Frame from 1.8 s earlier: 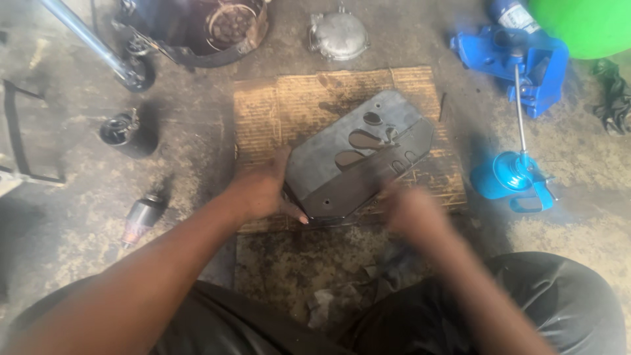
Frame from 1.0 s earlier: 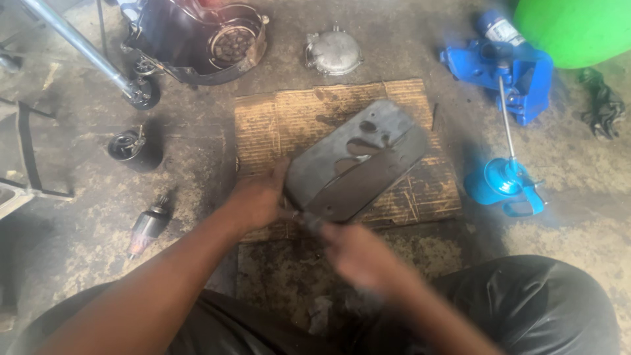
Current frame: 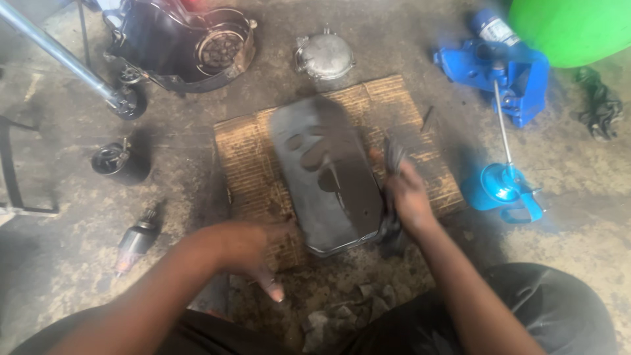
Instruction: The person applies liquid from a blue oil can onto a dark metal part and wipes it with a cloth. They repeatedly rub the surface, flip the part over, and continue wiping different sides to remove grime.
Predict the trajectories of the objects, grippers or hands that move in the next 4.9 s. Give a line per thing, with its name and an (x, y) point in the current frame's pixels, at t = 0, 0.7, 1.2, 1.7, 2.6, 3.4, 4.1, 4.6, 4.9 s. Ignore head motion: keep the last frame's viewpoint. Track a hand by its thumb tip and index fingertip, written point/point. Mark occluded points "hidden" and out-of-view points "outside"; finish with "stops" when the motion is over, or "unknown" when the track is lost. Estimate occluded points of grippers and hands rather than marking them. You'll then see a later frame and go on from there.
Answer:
dark metal cover: (327, 175) (311, 177) (311, 177) (311, 177) (318, 169) stops
grey wiping cloth: (392, 187) (378, 230) (517, 177) (360, 222) (378, 168) (371, 221) (361, 232) (369, 199) (381, 179)
left hand: (273, 296)/(287, 218) (326, 258)/(286, 231) (335, 302)/(303, 175) (258, 209)/(245, 108) (279, 203)/(247, 114) (281, 197)/(245, 117) (282, 199)/(249, 118) stops
right hand: (394, 179)/(385, 161) (366, 245)/(357, 222) (500, 175)/(491, 168) (363, 246)/(363, 214) (394, 190)/(377, 165) (399, 235)/(377, 213) (380, 247)/(369, 232) (383, 228)/(372, 213) (395, 198)/(374, 183)

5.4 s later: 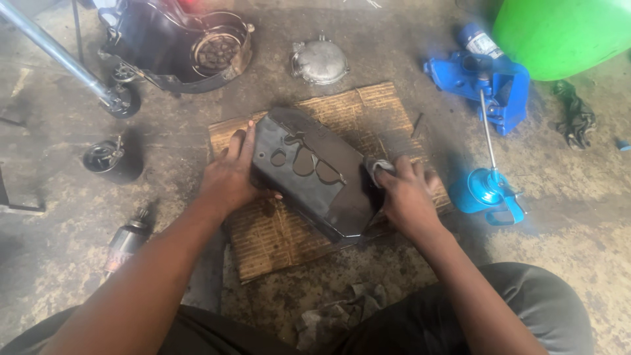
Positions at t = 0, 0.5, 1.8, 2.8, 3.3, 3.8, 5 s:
grey wiping cloth: (381, 170) (367, 184) (383, 199) (374, 202) (368, 199) (353, 181) (364, 178)
right hand: (392, 199)/(370, 182) (376, 223)/(352, 194) (344, 224)/(328, 203) (346, 219)/(322, 202) (337, 202)/(322, 193) (333, 193)/(322, 181) (336, 199)/(335, 195)

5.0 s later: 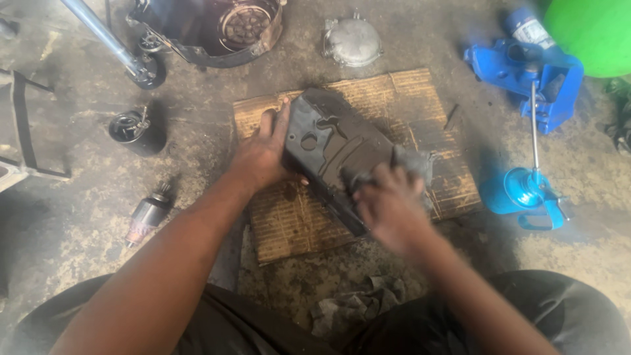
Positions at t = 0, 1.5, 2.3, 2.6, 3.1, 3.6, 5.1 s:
dark metal cover: (340, 158) (372, 203) (311, 193) (329, 180) (313, 161) (302, 155) (305, 163)
grey wiping cloth: (396, 172) (494, 142) (461, 167) (424, 173) (424, 188) (396, 165) (412, 148)
left hand: (305, 188)/(283, 97) (228, 155)/(255, 136) (202, 139)/(213, 148) (223, 133)/(232, 144) (202, 150)/(215, 165) (205, 166)/(225, 173) (208, 179)/(226, 179)
right hand: (365, 192)/(363, 188) (524, 157)/(493, 174) (467, 156)/(451, 162) (422, 183)/(417, 179) (420, 197)/(417, 193) (381, 198)/(384, 190) (397, 174)/(399, 168)

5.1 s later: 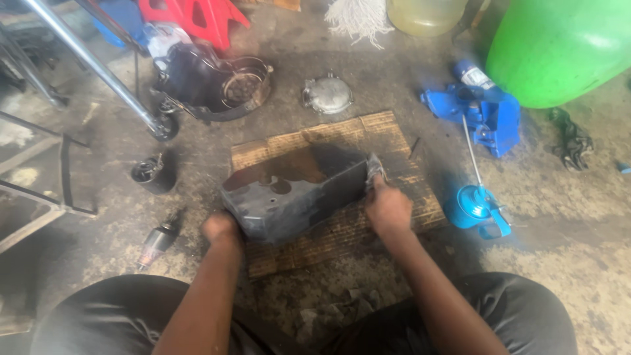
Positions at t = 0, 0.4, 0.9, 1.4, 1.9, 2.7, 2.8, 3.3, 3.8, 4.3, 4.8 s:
dark metal cover: (294, 192) (295, 191) (295, 192) (309, 192) (310, 191) (304, 192) (302, 190) (302, 187) (296, 181) (299, 186) (294, 181)
grey wiping cloth: (374, 173) (369, 179) (343, 199) (365, 214) (342, 254) (370, 269) (373, 249) (336, 206) (335, 199) (345, 195) (325, 223)
left hand: (213, 205)/(228, 206) (215, 205)/(229, 206) (214, 200)/(227, 199) (224, 170)/(239, 179) (229, 171)/(248, 183) (218, 194)/(246, 192) (215, 201)/(244, 198) (231, 221)/(257, 203) (245, 216)/(265, 208) (239, 222)/(264, 211) (232, 224)/(259, 203)
right hand: (363, 194)/(366, 190) (361, 203)/(361, 193) (345, 212)/(342, 215) (363, 218)/(362, 201) (334, 236)/(335, 200) (375, 241)/(359, 233) (373, 232)/(366, 222) (341, 228)/(344, 216) (338, 225)/(337, 210) (342, 225)/(342, 208) (319, 255)/(323, 228)

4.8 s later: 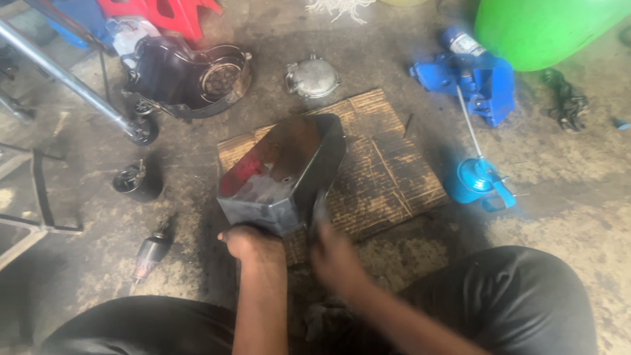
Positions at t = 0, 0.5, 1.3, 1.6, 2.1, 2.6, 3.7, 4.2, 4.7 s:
dark metal cover: (283, 174) (284, 173) (315, 180) (320, 186) (316, 178) (300, 147) (286, 135) (289, 135) (271, 127)
grey wiping cloth: (319, 214) (314, 227) (369, 176) (363, 165) (322, 204) (378, 197) (341, 206) (331, 203) (349, 187)
left hand: (222, 226)/(249, 200) (222, 228)/(251, 202) (253, 188)/(264, 188) (260, 188)/(269, 188) (254, 191)/(262, 190) (240, 189)/(266, 183) (236, 187)/(266, 177) (239, 185)/(270, 181) (225, 202)/(253, 173)
right hand: (317, 247)/(318, 219) (317, 258)/(316, 221) (382, 192)/(369, 176) (383, 185)/(365, 164) (360, 224)/(328, 203) (385, 216)/(370, 195) (336, 231)/(329, 217) (328, 235)/(325, 203) (349, 217)/(347, 193)

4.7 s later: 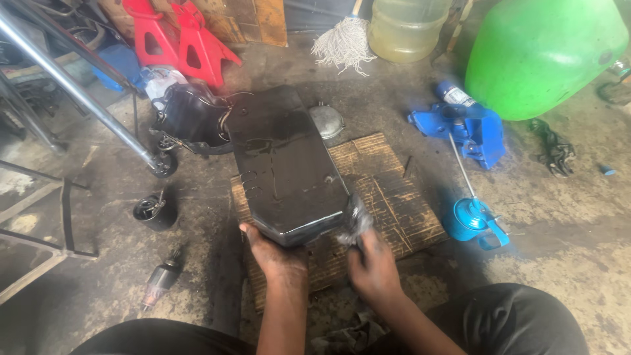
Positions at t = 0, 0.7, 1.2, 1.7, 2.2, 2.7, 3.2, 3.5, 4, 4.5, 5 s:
dark metal cover: (286, 165) (298, 198) (289, 199) (300, 170) (285, 174) (293, 158) (299, 159) (296, 171) (311, 188) (316, 199) (300, 195)
grey wiping cloth: (355, 221) (353, 214) (330, 226) (339, 243) (353, 215) (338, 230) (366, 208) (339, 238) (357, 216) (335, 242) (354, 217)
left hand: (240, 230)/(266, 205) (257, 212)/(280, 194) (276, 203)/(294, 204) (290, 200)/(311, 223) (295, 200)/(318, 202) (310, 204)/(330, 207) (321, 210)/(332, 204) (304, 202)/(325, 194) (272, 199)/(292, 183) (273, 202)/(292, 189) (263, 206)/(280, 191)
right hand: (355, 249)/(353, 227) (349, 249)/(346, 226) (337, 252)/(337, 232) (354, 260)/(339, 239) (357, 253)/(348, 237) (362, 256)/(352, 236) (368, 242)/(366, 230) (357, 271)/(340, 230) (372, 247)/(361, 212) (361, 253)/(346, 234) (354, 256)/(345, 236)

